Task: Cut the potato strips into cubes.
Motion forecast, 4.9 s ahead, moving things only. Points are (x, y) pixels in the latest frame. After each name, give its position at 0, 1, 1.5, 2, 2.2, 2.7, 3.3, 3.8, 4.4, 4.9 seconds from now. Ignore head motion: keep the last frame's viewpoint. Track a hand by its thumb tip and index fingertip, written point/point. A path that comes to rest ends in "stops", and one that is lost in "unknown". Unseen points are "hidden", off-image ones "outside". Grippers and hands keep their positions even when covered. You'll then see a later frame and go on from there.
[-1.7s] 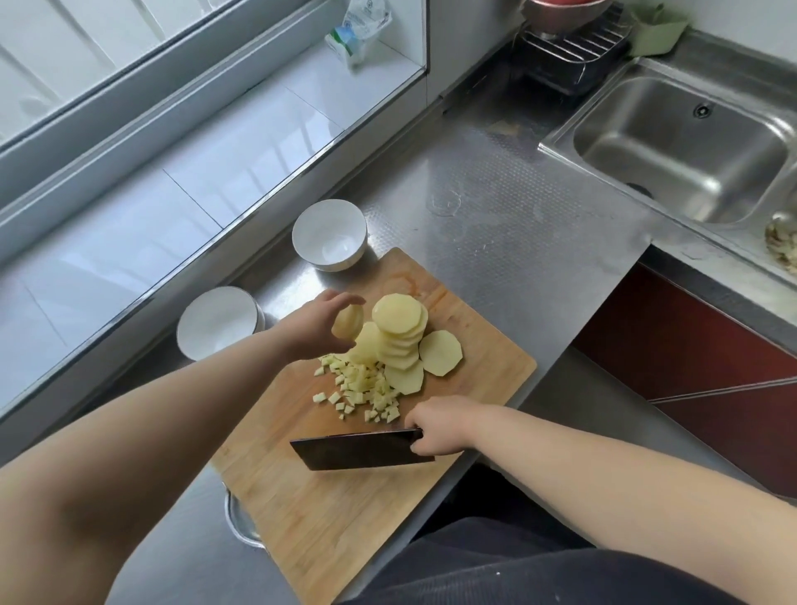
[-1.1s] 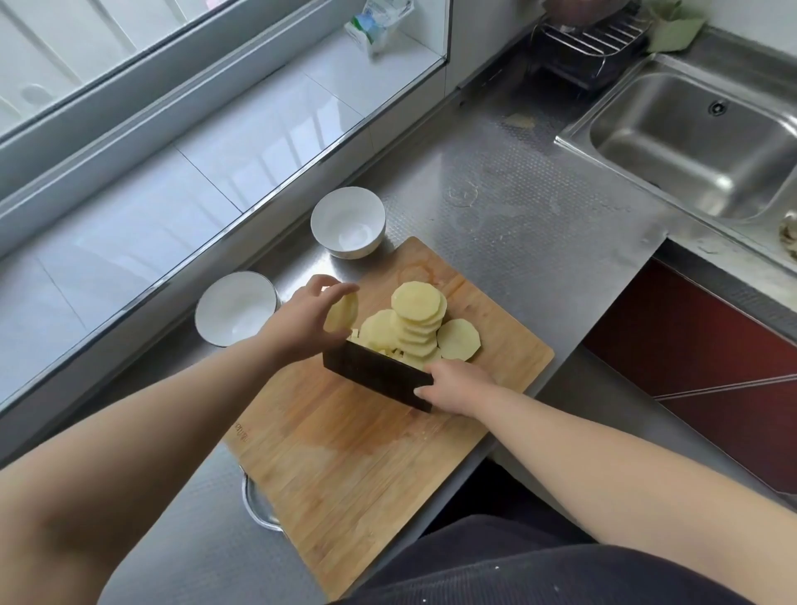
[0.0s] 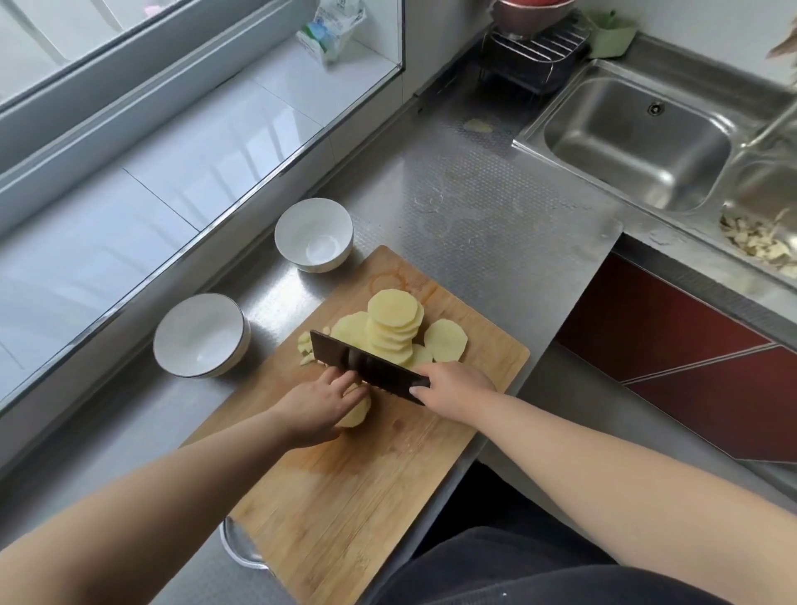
dark steel cleaver: (374, 369) (357, 377) (353, 379) (366, 378) (354, 378) (349, 391) (355, 386) (345, 396) (363, 392) (348, 404)
left hand: (344, 422)/(374, 378) (346, 417)/(349, 405) (344, 417)/(349, 406) (343, 422)/(346, 410) (343, 420)/(343, 411) (344, 423)/(345, 405) (342, 430)/(342, 420) (343, 427)/(345, 413) (343, 435)/(343, 419) (339, 433)/(341, 419)
right hand: (413, 383)/(419, 382) (401, 392)/(410, 396) (408, 399)/(410, 402) (408, 397)/(416, 399) (400, 395)/(414, 402) (409, 411)/(411, 416) (400, 406)/(415, 413) (407, 418)/(410, 419) (405, 413)/(418, 419) (399, 423)/(411, 428)

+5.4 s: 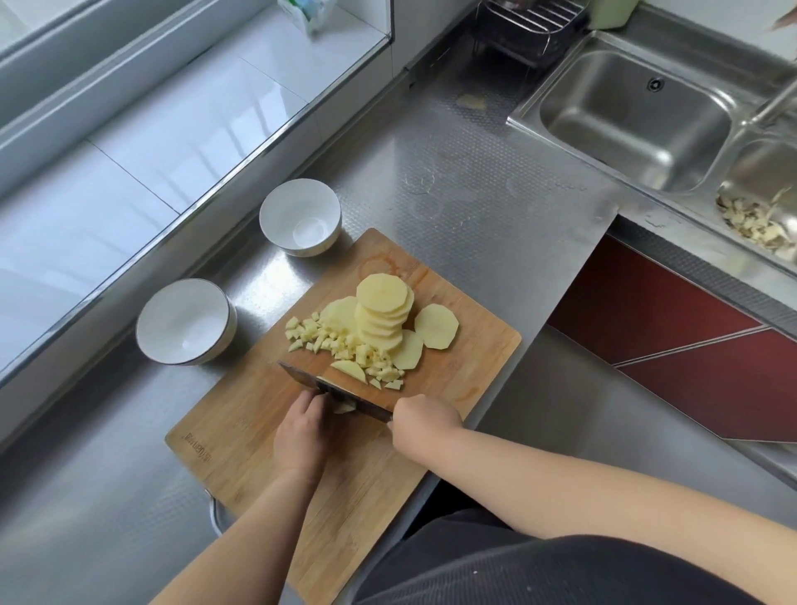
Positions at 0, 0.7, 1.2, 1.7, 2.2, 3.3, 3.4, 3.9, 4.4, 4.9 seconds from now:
dark steel cleaver: (342, 395) (348, 402) (354, 397) (362, 400) (394, 369) (404, 333) (400, 334) (390, 335) (360, 341) (360, 331)
small stack of potato slices: (340, 404) (335, 404) (336, 398) (340, 373) (338, 397) (347, 389) (348, 390) (350, 393) (335, 395) (338, 405)
left hand: (331, 424)/(330, 408) (331, 387)/(339, 388) (338, 383)/(342, 378) (352, 345)/(357, 351) (347, 354)/(349, 344) (344, 411)/(361, 353) (343, 411)/(363, 355) (332, 422)/(358, 365) (349, 409)/(314, 358) (359, 391)/(347, 357)
right hand: (401, 418)/(407, 421) (394, 409)/(406, 416) (402, 397)/(406, 401) (445, 423)/(442, 410) (464, 381)/(455, 366) (455, 370)/(455, 353) (453, 369)/(450, 354) (447, 369)/(443, 355) (408, 364)/(407, 354) (400, 356)/(403, 353)

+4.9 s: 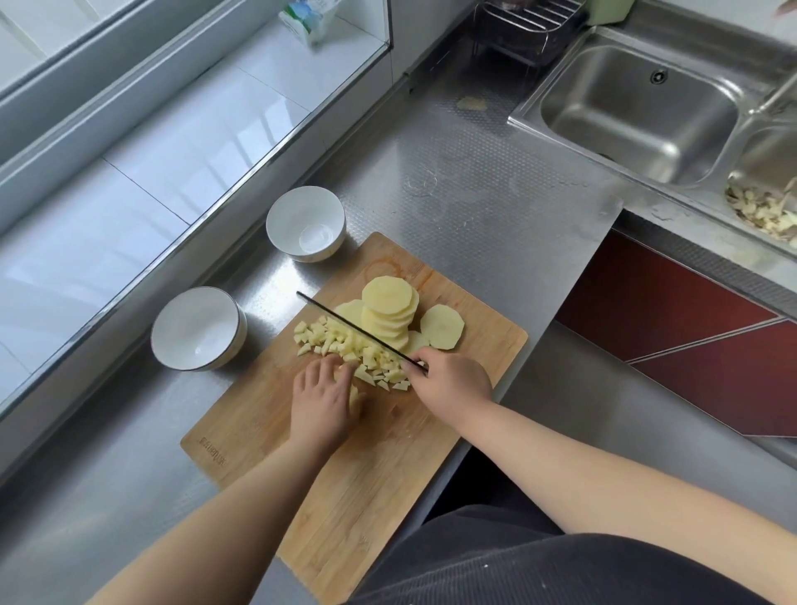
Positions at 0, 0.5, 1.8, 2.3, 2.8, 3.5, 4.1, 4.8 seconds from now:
dark steel cleaver: (365, 333) (381, 320) (374, 337) (363, 360) (359, 366) (344, 382) (365, 376) (335, 393)
left hand: (367, 392)/(354, 359) (358, 365)/(361, 352) (332, 380)/(324, 372) (355, 409)/(327, 375) (363, 414)/(319, 365) (334, 422)/(328, 398) (343, 398)/(329, 403) (334, 432)/(324, 400)
right hand: (405, 357)/(408, 354) (419, 350)/(422, 349) (413, 363)/(418, 367) (404, 382)/(409, 389) (400, 388)/(408, 394) (402, 406)/(402, 402) (401, 402)/(409, 404) (394, 414)/(397, 410)

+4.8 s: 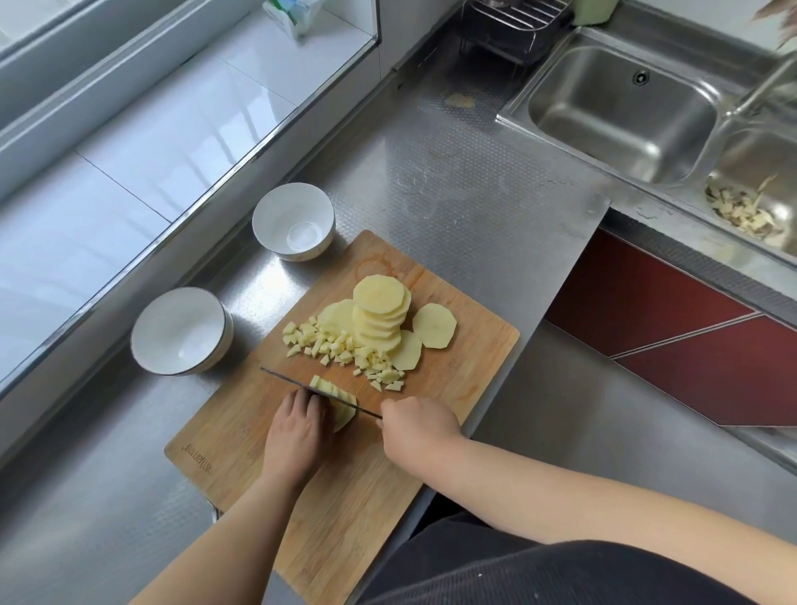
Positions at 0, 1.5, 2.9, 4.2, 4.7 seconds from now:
dark steel cleaver: (327, 395) (325, 396) (343, 391) (332, 397) (315, 399)
left hand: (326, 434)/(315, 402) (319, 433)/(312, 411) (297, 401)/(291, 394) (298, 417)/(290, 411) (284, 419)/(281, 416)
right hand: (389, 415)/(392, 411) (383, 417)/(390, 415) (385, 414)/(397, 417) (378, 421)/(395, 424) (363, 420)/(378, 424)

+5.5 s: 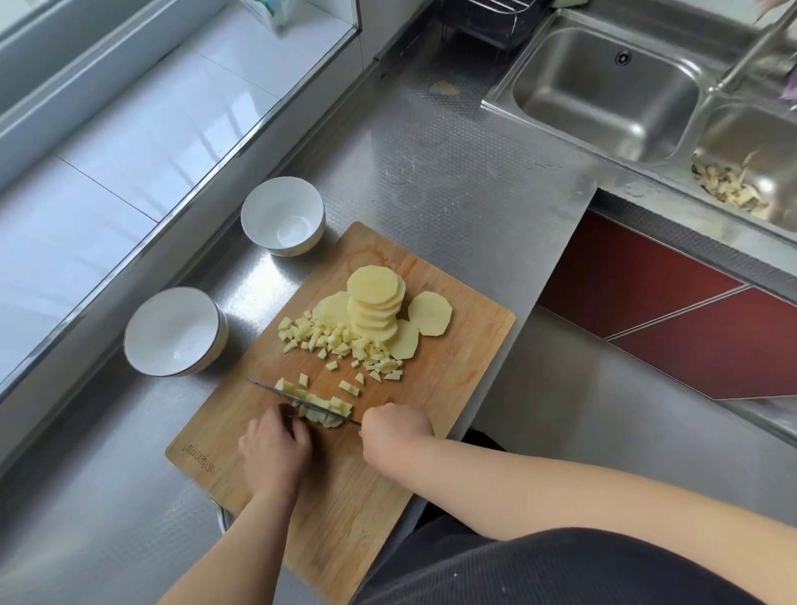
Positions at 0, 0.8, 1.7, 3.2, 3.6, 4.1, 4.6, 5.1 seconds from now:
dark steel cleaver: (310, 404) (336, 380) (374, 324) (443, 336) (475, 270) (463, 274) (450, 279) (371, 329)
small stack of potato slices: (375, 286) (375, 286) (375, 286) (375, 286) (389, 284) (392, 287) (380, 269) (253, 282)
left hand: (293, 417)/(291, 417) (318, 394)/(309, 387) (340, 357)/(334, 340) (337, 285)/(340, 270) (403, 307)/(398, 259) (404, 307)/(403, 271) (400, 280)/(390, 248) (278, 280)/(244, 262)
right hand: (373, 430)/(379, 432) (382, 404)/(392, 407) (418, 350)/(432, 359) (501, 360)/(500, 323) (514, 311)/(521, 301) (500, 309)/(503, 304) (484, 310)/(488, 307) (407, 348)/(411, 356)

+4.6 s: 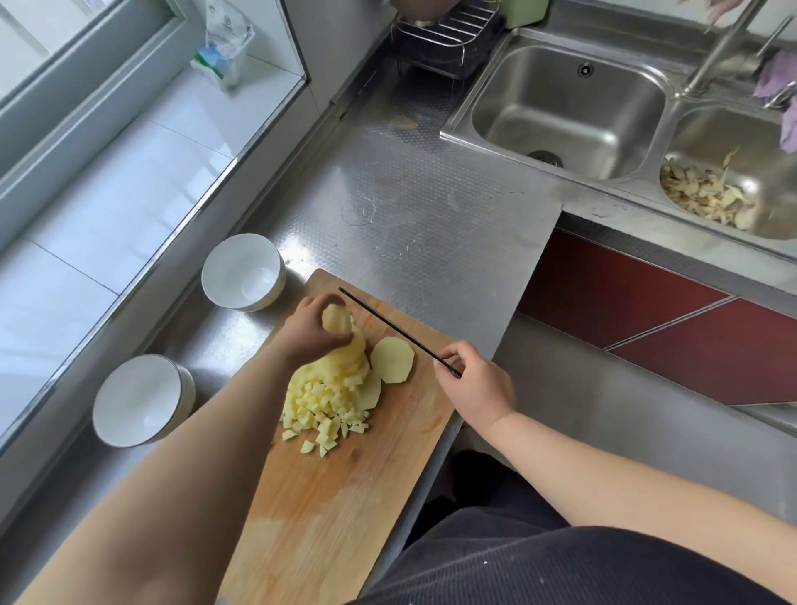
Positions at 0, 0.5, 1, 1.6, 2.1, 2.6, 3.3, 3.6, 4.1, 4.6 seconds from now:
dark steel cleaver: (400, 331) (323, 388) (300, 460) (311, 414) (312, 408) (314, 412) (297, 438) (299, 435) (320, 422) (303, 444)
small stack of potato slices: (336, 321) (207, 348) (205, 360) (218, 398) (288, 449) (325, 449) stops
pile of diced potato: (324, 405) (324, 405) (297, 412) (299, 395) (289, 400) stops
left hand: (353, 333)/(343, 300) (228, 347)/(195, 332) (229, 360)/(198, 337) (242, 393)/(207, 377) (309, 449)/(283, 416) (336, 478)/(316, 432) (317, 472)/(318, 456) stops
right hand: (436, 361)/(441, 356) (358, 407)/(367, 411) (339, 461)/(348, 452) (353, 418)/(368, 414) (356, 413)/(370, 412) (358, 418)/(372, 420) (362, 433)/(365, 432) (370, 432)/(370, 433) (373, 427)/(384, 426) (386, 442)/(380, 447)

